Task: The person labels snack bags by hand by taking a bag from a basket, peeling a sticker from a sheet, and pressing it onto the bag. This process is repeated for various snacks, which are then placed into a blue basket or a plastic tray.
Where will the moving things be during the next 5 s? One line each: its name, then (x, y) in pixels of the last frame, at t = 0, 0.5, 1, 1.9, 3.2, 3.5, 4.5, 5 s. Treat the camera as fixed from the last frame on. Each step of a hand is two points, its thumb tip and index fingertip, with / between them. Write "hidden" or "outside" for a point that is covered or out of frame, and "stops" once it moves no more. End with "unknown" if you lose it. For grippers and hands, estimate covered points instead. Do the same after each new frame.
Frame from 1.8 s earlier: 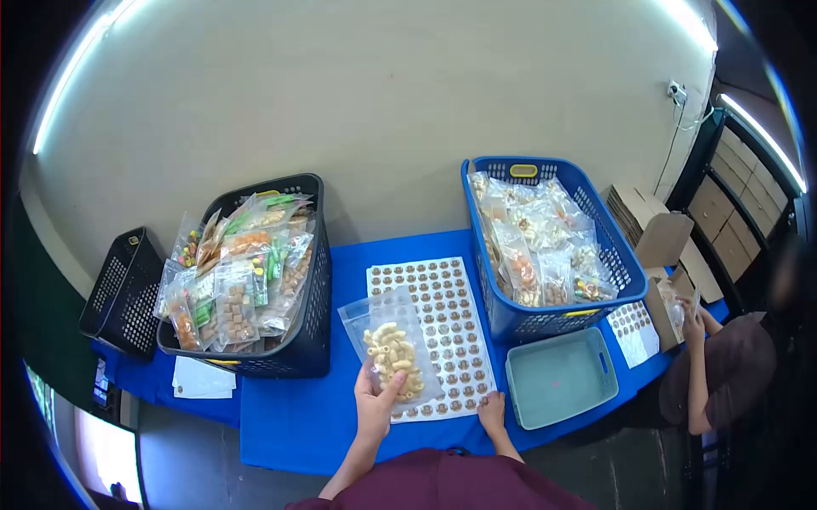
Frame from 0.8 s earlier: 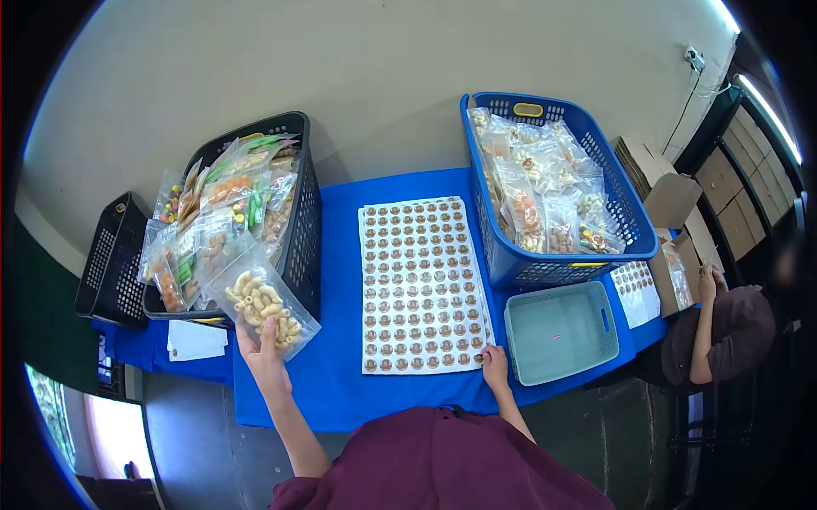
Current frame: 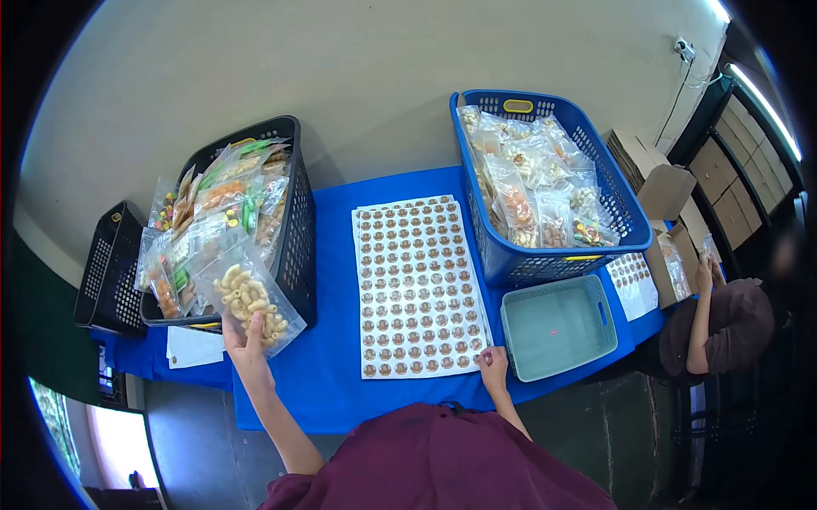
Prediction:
clear bag of pale cashew-shaped snacks: (250, 298) (276, 295) (412, 291) (416, 302) (429, 308) (428, 299) (442, 303) (418, 305)
round brown sticker: (481, 360) (485, 350) (437, 308) (419, 313) (429, 319) (428, 311) (444, 311) (416, 315)
left hand: (256, 313)/(236, 297) (282, 313)/(265, 294) (409, 307)/(402, 287) (411, 319)/(405, 302) (430, 338)/(421, 305) (419, 314)/(421, 299) (435, 325)/(436, 305) (422, 325)/(412, 299)
right hand: (482, 358)/(483, 354) (497, 350)/(492, 347) (447, 307)/(446, 297) (422, 316)/(441, 285) (438, 299)/(432, 295) (427, 326)/(429, 300) (447, 299)/(443, 298) (420, 307)/(417, 294)

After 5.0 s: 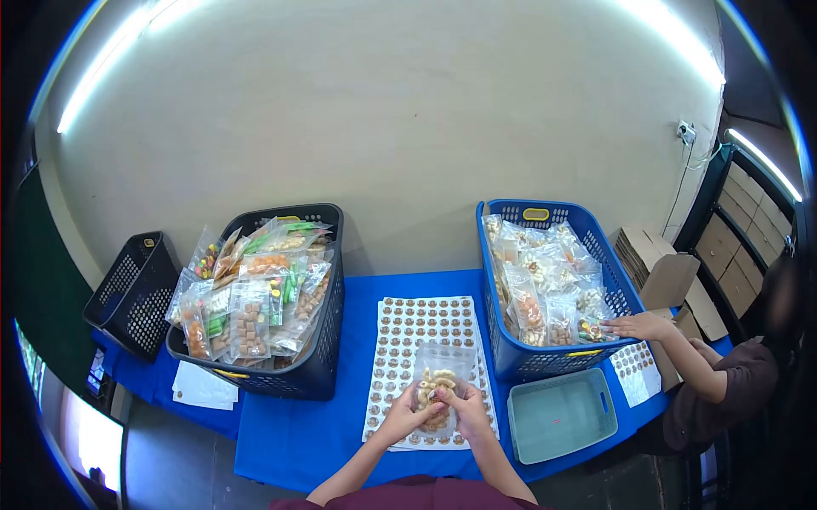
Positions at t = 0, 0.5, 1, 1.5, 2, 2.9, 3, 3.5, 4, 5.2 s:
clear bag of pale cashew-shaped snacks: (438, 389) (400, 395) (386, 394) (396, 396) (434, 397) (429, 385) (423, 383) (431, 396) (427, 427) (382, 455)
round brown sticker: (435, 397) (423, 400) (410, 402) (398, 405) (409, 401) (429, 394) (424, 391) (429, 403) hidden hidden
left hand: (440, 405)/(433, 384) (402, 398)/(399, 392) (387, 399)/(380, 393) (394, 395)/(395, 389) (435, 403)/(434, 393) (423, 391)/(426, 387) (417, 388)/(418, 383) (416, 387)/(420, 384) (429, 412)/(429, 411) (398, 436)/(406, 440)
right hand: (440, 390)/(438, 379) (405, 414)/(407, 399) (397, 406)/(396, 394) (405, 408)/(409, 409) (442, 392)/(447, 392) (435, 391)/(437, 384) (427, 398)/(430, 388) (435, 410)/(435, 404) (437, 414)/(447, 415) (382, 465)/(389, 450)

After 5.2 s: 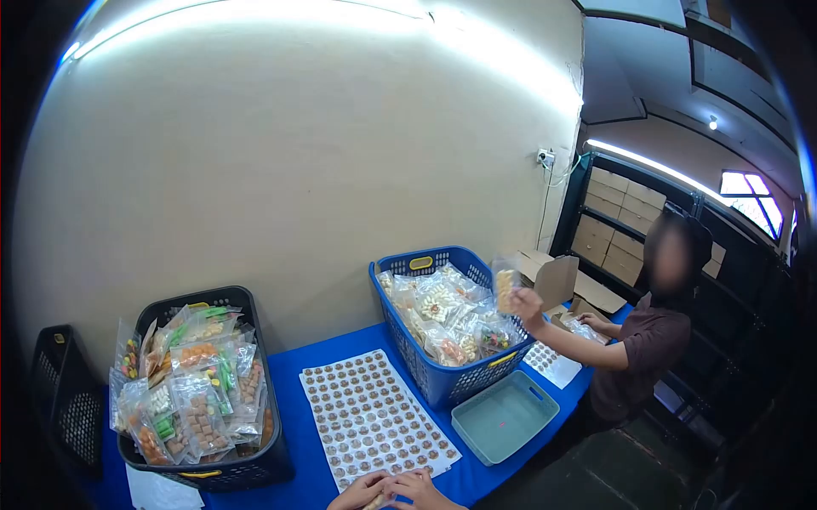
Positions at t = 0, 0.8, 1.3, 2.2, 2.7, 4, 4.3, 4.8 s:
clear bag of pale cashew-shaped snacks: (380, 499) (360, 474) (350, 447) (495, 383) (549, 324) (484, 321) stops
left hand: (383, 479)/(390, 480) (347, 455)/(346, 463) (331, 424)/(335, 433) (502, 396)/(502, 396) (505, 392)/(500, 389) (223, 411)/(209, 406) (220, 420)/(190, 413) (209, 408)/(197, 408)
right hand: (389, 504)/(388, 489) (361, 473)/(373, 476) (383, 471)/(390, 474) (529, 388)/(520, 382) (559, 333)/(557, 329) (453, 458)/(448, 448) (424, 490)/(422, 477) (426, 475)/(427, 465)

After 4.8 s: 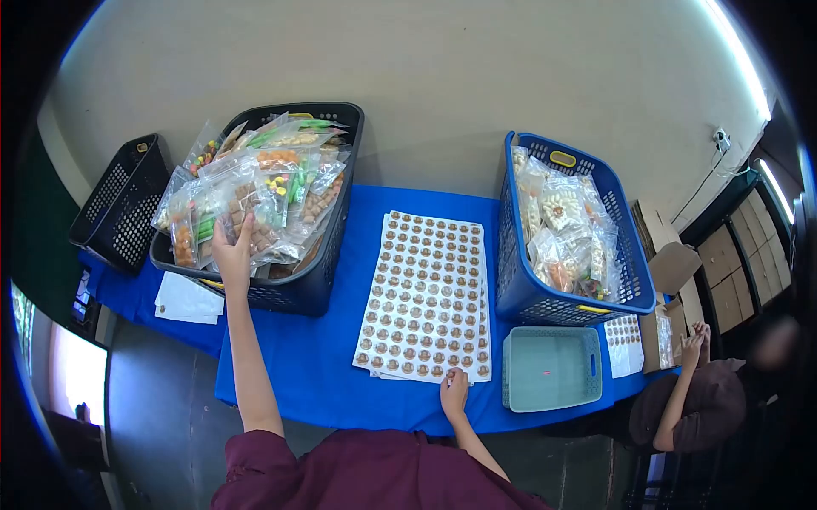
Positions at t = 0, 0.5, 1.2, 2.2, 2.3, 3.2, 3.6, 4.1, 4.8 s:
clear bag of brown square snacks: (245, 210) (246, 211) (245, 210) (248, 212) (241, 213) (407, 330) (407, 340) (415, 360) (400, 369)
round brown sticker: hidden (453, 374) (453, 379) hidden hidden (409, 343) (409, 351) (414, 371) (402, 377)
left hand: (248, 216)/(238, 213) (250, 217)/(237, 213) (251, 215)/(238, 213) (253, 219)/(242, 215) (245, 218)/(234, 208) (395, 344)/(397, 327) (398, 350)/(406, 339) (399, 368)/(411, 355) (396, 384)/(401, 368)
right hand: (446, 380)/(454, 371) (446, 378)/(456, 370) (445, 380)/(451, 377) (483, 418)/(497, 402) (483, 416)/(499, 402) (420, 345)/(428, 329) (419, 352)/(429, 335) (425, 374)/(437, 354) (408, 379)/(422, 357)

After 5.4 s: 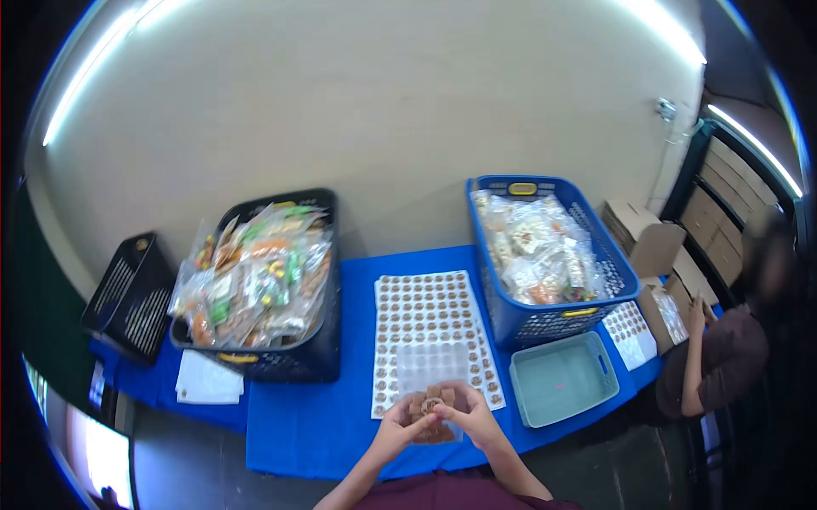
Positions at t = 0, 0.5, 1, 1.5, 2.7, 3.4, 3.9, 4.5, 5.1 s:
clear bag of brown square snacks: (433, 395) (506, 384) (548, 366) (579, 348) (577, 344) (538, 356) (504, 360) (488, 377) (529, 367)
round brown sticker: (431, 407) (503, 394) (543, 374) (574, 355) (576, 349) (537, 362) (505, 366) (489, 381) (530, 375)
left hand: (432, 416)/(430, 398) (504, 402)/(499, 381) (544, 384)/(537, 365) (575, 362)/(568, 350) (582, 357)/(574, 351) (538, 366)/(533, 365) (500, 366)/(502, 366) (488, 379)/(484, 381) (526, 366)/(524, 370)
right hand: (438, 402)/(436, 394) (507, 392)/(505, 378) (547, 370)/(544, 360) (582, 351)/(579, 343) (580, 344)/(576, 343) (547, 352)/(542, 355) (512, 360)/(509, 361) (495, 375)/(492, 379) (533, 384)/(531, 378)

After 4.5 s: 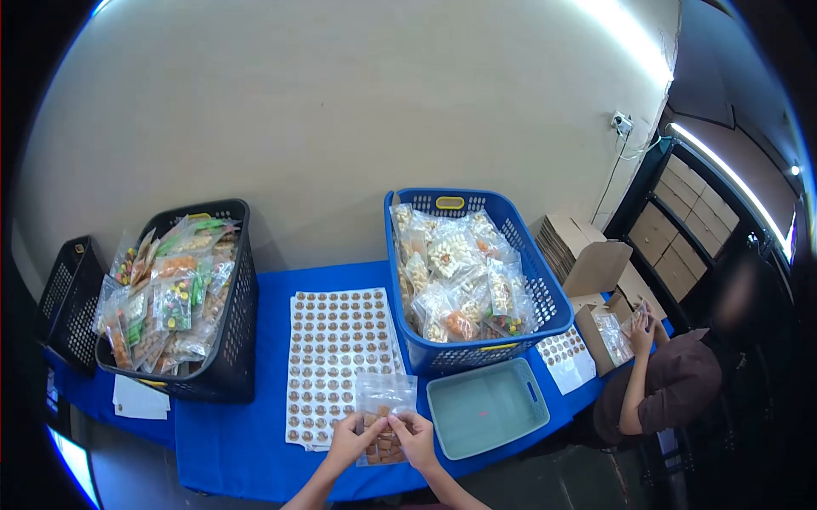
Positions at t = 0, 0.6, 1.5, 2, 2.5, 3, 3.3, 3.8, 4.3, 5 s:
clear bag of brown square snacks: (384, 421) (431, 412) (538, 397) (506, 394) (437, 401) (527, 413) (527, 398) (435, 393) (483, 418) (609, 355)
round brown sticker: (386, 425) (432, 420) hidden hidden hidden hidden hidden hidden (487, 419) (609, 356)
left hand: (383, 423)/(381, 424) (425, 412)/(425, 414) (530, 381)/(530, 390) (503, 375)/(498, 382) (429, 362)/(426, 365) (528, 393)/(523, 388) (522, 380)/(518, 384) (409, 384)/(422, 390) (482, 372)/(507, 380) (482, 394)/(483, 385)
right hand: (392, 419)/(389, 422) (434, 431)/(434, 422) (560, 400)/(557, 388) (521, 398)/(524, 397) (515, 413)/(517, 383) (546, 395)/(546, 392) (540, 402)/(542, 405) (500, 439)/(502, 438) (510, 441)/(501, 448) (642, 362)/(632, 371)

